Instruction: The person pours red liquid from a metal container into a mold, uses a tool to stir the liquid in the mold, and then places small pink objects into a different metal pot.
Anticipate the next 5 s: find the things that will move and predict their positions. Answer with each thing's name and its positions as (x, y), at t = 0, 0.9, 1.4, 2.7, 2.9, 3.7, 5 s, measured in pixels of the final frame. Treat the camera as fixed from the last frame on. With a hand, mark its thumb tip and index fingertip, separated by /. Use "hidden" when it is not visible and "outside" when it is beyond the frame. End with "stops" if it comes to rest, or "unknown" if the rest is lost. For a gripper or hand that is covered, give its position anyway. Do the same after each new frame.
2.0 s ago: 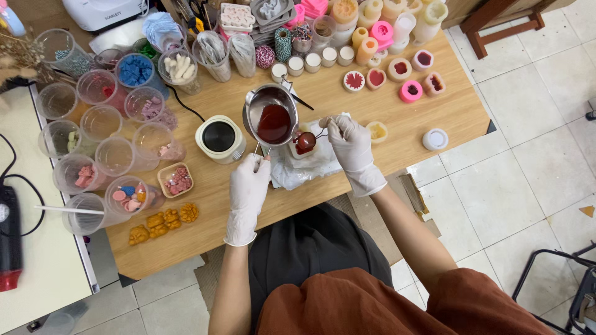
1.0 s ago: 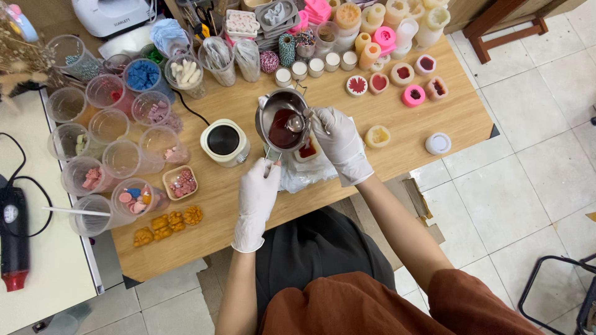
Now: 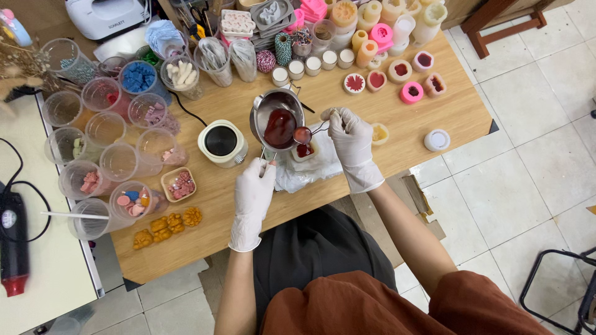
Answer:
small metal ladle: (304, 135) (313, 141) (296, 122) (302, 134) (307, 141) (311, 139) (294, 128)
right hand: (332, 115)/(326, 117) (329, 140)/(326, 135) (312, 116)/(309, 113) (330, 109)/(323, 115) (335, 117)/(329, 122) (329, 141)/(320, 140) (321, 102)/(314, 109)

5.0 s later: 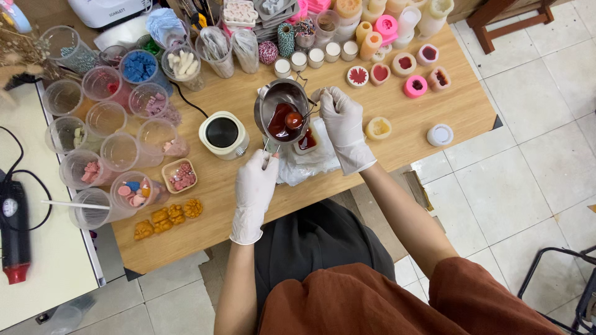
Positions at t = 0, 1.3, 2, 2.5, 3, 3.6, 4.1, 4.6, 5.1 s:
steel melting pot: (282, 111) (275, 109) (279, 108) (279, 111) (271, 109) stops
small metal ladle: (294, 120) (312, 131) (289, 116) (291, 120) (310, 132) (312, 126) (303, 110) (307, 117) (306, 124)
left hand: (277, 156)/(273, 165) (271, 152)/(269, 162) (274, 154)/(273, 159) (273, 155)/(271, 161) (268, 153)/(266, 165) stops
right hand: (322, 94)/(315, 100) (326, 138)/(320, 132) (309, 99)/(307, 98) (320, 92)/(313, 99) (337, 106)/(330, 112) (327, 141)/(321, 138) (330, 110)/(326, 104) (323, 133)/(317, 126) (322, 144)/(317, 136)

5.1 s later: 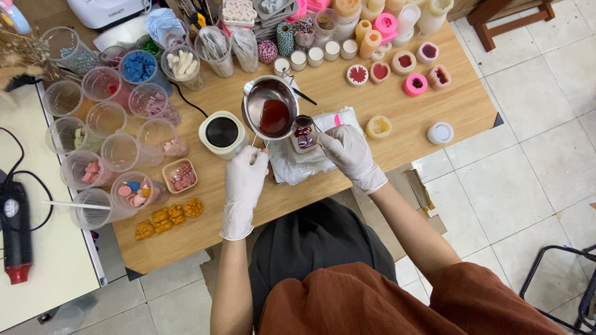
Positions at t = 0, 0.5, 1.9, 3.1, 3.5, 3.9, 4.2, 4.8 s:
steel melting pot: (271, 107) (269, 106) (269, 103) (271, 103) (270, 103) (269, 103) (268, 105) (221, 132)
small metal ladle: (304, 123) (304, 123) (310, 118) (312, 110) (304, 114) (306, 118) (304, 116) (231, 131)
left hand: (266, 151)/(266, 162) (265, 150)/(265, 161) (264, 149)/(264, 159) (266, 148)/(266, 158) (265, 150)/(264, 159) (265, 148)/(265, 158) (263, 152)/(264, 159) (215, 163)/(237, 174)
right hand: (321, 142)/(315, 135) (322, 144)/(314, 134) (336, 122)/(331, 116) (341, 121)/(337, 113) (326, 133)/(319, 125) (326, 139)/(319, 130) (332, 124)/(328, 116) (260, 148)/(261, 128)

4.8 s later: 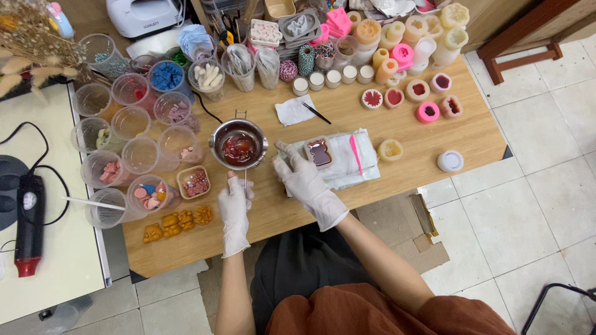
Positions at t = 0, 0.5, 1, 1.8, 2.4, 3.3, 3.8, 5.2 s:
rectangular beige silicone mold: (319, 153) (319, 153) (319, 153) (319, 153) (319, 153) (325, 157) (318, 159) (422, 102)
left hand: (230, 174)/(250, 186) (224, 167)/(241, 173) (379, 232)/(392, 232) (303, 202)/(309, 203) (260, 164)/(266, 164) (287, 205)/(282, 191) (282, 218)/(280, 200) (290, 210)/(281, 194)
right hand: (276, 162)/(278, 143) (414, 105)/(364, 98) (534, 103)/(507, 91) outside/(593, 106) (564, 120)/(567, 116) (329, 172)/(307, 137) (319, 162)/(305, 155) (426, 118)/(409, 102)

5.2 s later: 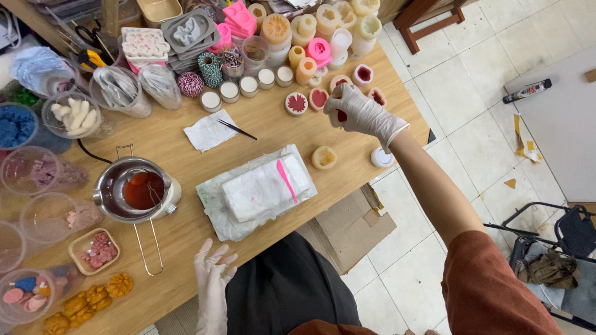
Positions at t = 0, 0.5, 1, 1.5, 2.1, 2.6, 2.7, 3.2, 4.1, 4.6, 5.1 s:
steel melting pot: (133, 190) (133, 190) (133, 190) (133, 190) (133, 190) (133, 190) (133, 190) (126, 198) (192, 245) (227, 255) (223, 248)
small metal ladle: (150, 193) (150, 193) (150, 193) (150, 193) (150, 193) (150, 193) (150, 193) (150, 193) (217, 220) (239, 229) (247, 205)
rectangular beige silicone mold: (342, 112) (332, 120) (332, 118) (326, 124) stops
round yellow silicone mold: (324, 157) (324, 157) (324, 157) (324, 157) (321, 160) (265, 197) (226, 222) (199, 248) (203, 277) stops
left hand: (219, 263)/(207, 241) (220, 256)/(200, 241) (226, 256)/(205, 241) (223, 258)/(209, 237) (230, 260)/(215, 240) (144, 264)/(123, 264) (128, 256)/(131, 249) (150, 221)/(171, 229) (204, 279)/(223, 292) (234, 296)/(246, 306) (240, 290)/(236, 295)
right hand: (349, 127)/(328, 113) (336, 127)/(324, 123) (338, 124)/(324, 122) (344, 126)/(328, 112) (317, 167)/(322, 142) (269, 195)/(282, 160) (235, 216)/(244, 179) (235, 221)/(241, 192) (232, 240)/(231, 229) (252, 238)/(247, 227) (266, 225)/(262, 218)

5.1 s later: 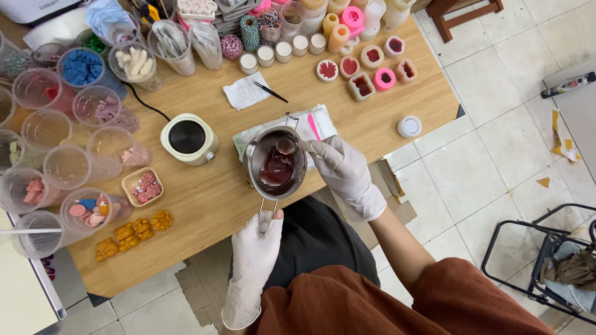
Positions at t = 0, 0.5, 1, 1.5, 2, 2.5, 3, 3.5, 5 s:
steel melting pot: (276, 163) (271, 161) (266, 152) (259, 135) (257, 126) (250, 126) stops
small metal ladle: (287, 146) (280, 155) (276, 150) (270, 138) (281, 132) (290, 139) (291, 130) (280, 121) (289, 137)
left hand: (281, 215)/(275, 222) (273, 211)/(268, 225) (270, 199)/(265, 209) (264, 179)/(260, 193) (263, 169)/(258, 191) (255, 166)/(254, 178) (255, 166)/(254, 176) (261, 167)/(258, 184) (256, 165)/(255, 179)
right hand: (312, 152)/(312, 140) (303, 150)/(300, 142) (305, 128)/(298, 128) (297, 112)/(291, 112) (310, 106)/(302, 108) (316, 121)/(309, 119) (306, 140)/(302, 132) (307, 112)/(302, 106) (317, 114)/(309, 116)

